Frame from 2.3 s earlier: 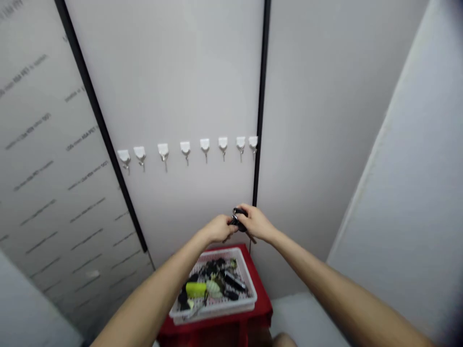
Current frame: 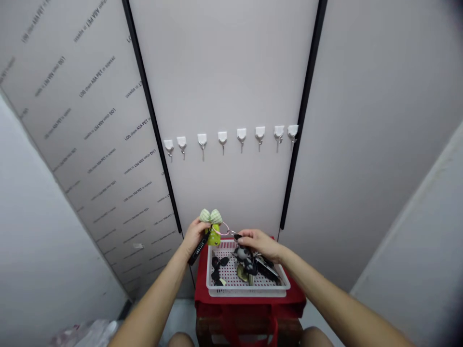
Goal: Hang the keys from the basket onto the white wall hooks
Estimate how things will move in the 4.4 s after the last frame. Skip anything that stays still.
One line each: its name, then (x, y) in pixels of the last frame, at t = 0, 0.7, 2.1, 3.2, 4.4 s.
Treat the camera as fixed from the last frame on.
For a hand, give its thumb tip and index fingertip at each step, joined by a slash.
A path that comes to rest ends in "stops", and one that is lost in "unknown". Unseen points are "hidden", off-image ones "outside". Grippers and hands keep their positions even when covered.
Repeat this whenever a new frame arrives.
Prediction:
key bunch with green charms and black strap: (213, 231) (221, 248) (174, 200) stops
keys with silver clip: hidden hidden hidden (246, 263) (226, 235)
left hand: (210, 226)/(214, 220) (231, 229)/(229, 222) (167, 163)/(171, 164) (251, 276)/(245, 258) (228, 234)/(225, 231)
right hand: (238, 242)/(235, 243) (239, 212)/(241, 210) (164, 158)/(168, 153) (258, 267)/(249, 262) (232, 227)/(228, 238)

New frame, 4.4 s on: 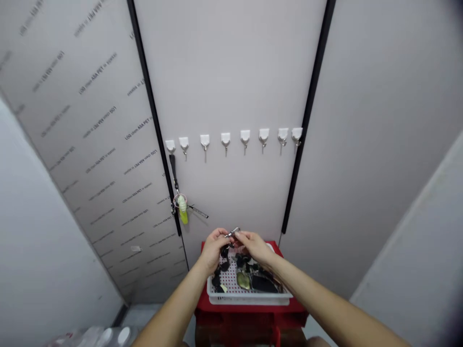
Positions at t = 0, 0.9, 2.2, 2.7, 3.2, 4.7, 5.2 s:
keys with silver clip: (229, 240) (189, 174) stops
bunch of several black-headed keys: hidden hidden (241, 252) (227, 241) (207, 184) (206, 163) (206, 163)
brass key bunch with oval tag: (245, 279) (245, 279) (245, 279) (245, 279) (245, 279) (246, 270) (249, 265)
left hand: (231, 239)/(228, 236) (185, 174)/(184, 168) (237, 245)/(237, 247) (226, 228)/(223, 223) (206, 183)/(203, 176) (245, 281)/(243, 273) (258, 270)/(258, 272)
right hand: (236, 232)/(231, 243) (184, 158)/(186, 157) (241, 244)/(240, 248) (229, 236)/(228, 238) (208, 177)/(209, 179) (261, 280)/(257, 276) (254, 275)/(251, 269)

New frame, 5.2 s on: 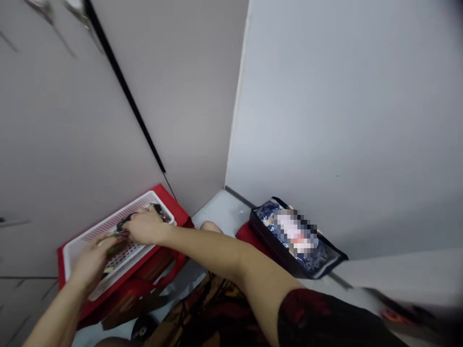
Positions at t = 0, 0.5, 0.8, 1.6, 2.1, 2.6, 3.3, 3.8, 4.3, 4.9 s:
brass key bunch with oval tag: (119, 234) (106, 244) (82, 236) (52, 233) (65, 218) (16, 223) outside outside stops
black key fob with leather strap: (141, 237) (141, 237) (141, 237) (141, 237) (141, 237) (141, 237) (141, 237) (140, 235) (125, 240) outside
left hand: (122, 235)/(123, 237) (85, 226)/(104, 234) (91, 230)/(93, 228) (48, 242)/(36, 232) (52, 230)/(53, 222) outside outside (116, 241)/(121, 232) (119, 227)/(119, 221) (1, 150)/outside
right hand: (127, 240)/(126, 234) (99, 235)/(92, 232) (97, 231)/(86, 229) (17, 223)/(20, 213) outside/(13, 188) outside outside (151, 227)/(148, 229) (133, 222)/(131, 225) outside

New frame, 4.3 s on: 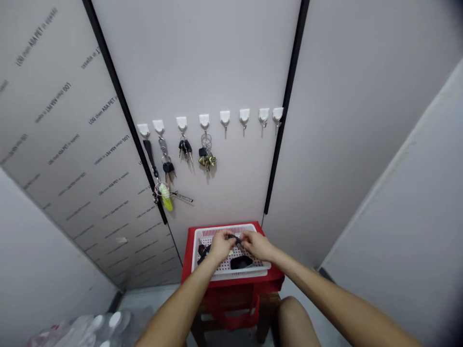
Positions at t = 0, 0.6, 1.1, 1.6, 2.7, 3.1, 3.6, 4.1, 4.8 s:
black key fob with leather strap: (239, 254) (231, 179) (229, 166) (227, 160) stops
small ring of black-headed keys: (230, 240) (230, 240) (230, 240) (226, 237) (246, 138) (243, 141) stops
black-headed keys with metal rings: (250, 243) (250, 243) (250, 243) (250, 243) (250, 243) (250, 243) (249, 241) (243, 240) (266, 136)
left hand: (235, 239)/(236, 235) (234, 178)/(233, 173) (228, 167)/(229, 161) (220, 236)/(222, 231) (249, 149)/(246, 136) (248, 153)/(244, 140) (227, 235)/(227, 229) (233, 245)/(233, 235) (267, 147)/(265, 134)
right hand: (245, 243)/(240, 243) (231, 153)/(230, 156) (229, 139)/(227, 143) (232, 234)/(230, 235) (251, 125)/(248, 126) (250, 127)/(246, 126) (247, 232)/(247, 234) (243, 233)/(241, 236) (272, 120)/(269, 122)

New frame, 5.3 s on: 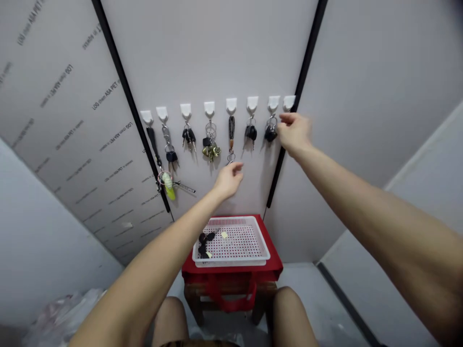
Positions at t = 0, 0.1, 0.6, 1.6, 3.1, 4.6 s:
key bunch with green charms and black strap: (166, 178) (166, 178) (166, 178) (166, 178) (156, 178) (153, 152)
keys with silver clip: (170, 151) (170, 151) (170, 151) (170, 151) (165, 146) (158, 108)
bunch of several black-headed keys: (189, 137) (189, 137) (189, 137) (189, 137) (186, 134) (209, 194)
black keys with oval fob: (205, 243) (205, 243) (200, 242) (290, 121) (286, 129) (286, 129)
left hand: (239, 176)/(242, 165) (221, 193)/(224, 185) (193, 224)/(194, 220) (285, 143)/(288, 128) (167, 153)/(138, 140) (157, 111)/(156, 114)
right hand: (279, 126)/(276, 119) (262, 155)/(257, 147) (208, 235)/(204, 237) (297, 109)/(295, 108) (184, 135)/(190, 128) (216, 185)/(216, 191)

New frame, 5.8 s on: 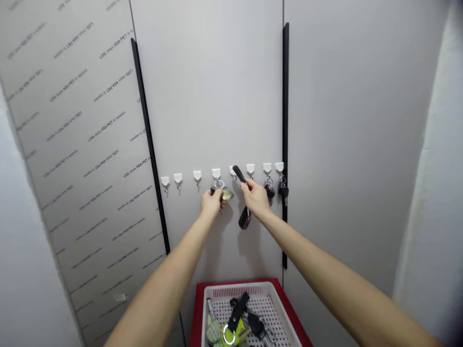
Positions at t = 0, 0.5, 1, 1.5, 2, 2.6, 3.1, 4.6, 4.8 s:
brass key bunch with oval tag: (222, 193) (211, 187) (215, 183) (218, 187) (235, 252) (251, 303) (251, 303) hidden hidden
black key fob with leather strap: (244, 200) (246, 229) (255, 266) (258, 284) (256, 286) (272, 316) stops
small ring of black-headed keys: (253, 189) (253, 189) (253, 189) (253, 189) (253, 189) (256, 189) (261, 183) hidden hidden
black-headed keys with metal rings: (269, 190) (269, 190) (269, 190) (269, 190) (269, 190) (269, 188) (270, 177) hidden hidden
black keys with oval fob: (283, 189) (283, 189) (283, 189) (283, 189) (283, 189) (283, 189) (283, 189) (301, 197) (306, 186)
left hand: (220, 185)/(222, 188) (213, 177)/(209, 179) (215, 170)/(214, 172) (216, 169)/(215, 169) (233, 225)/(238, 224) (255, 195)/(254, 197) (252, 179)/(253, 184) (224, 320)/(228, 325) (223, 320)/(227, 325)
right hand: (241, 184)/(237, 185) (238, 211)/(234, 214) (244, 249)/(241, 254) (250, 269)/(247, 276) (258, 286)/(252, 290) (272, 189)/(273, 184) (267, 166)/(261, 164) (293, 184)/(298, 186) (292, 176)/(298, 176)

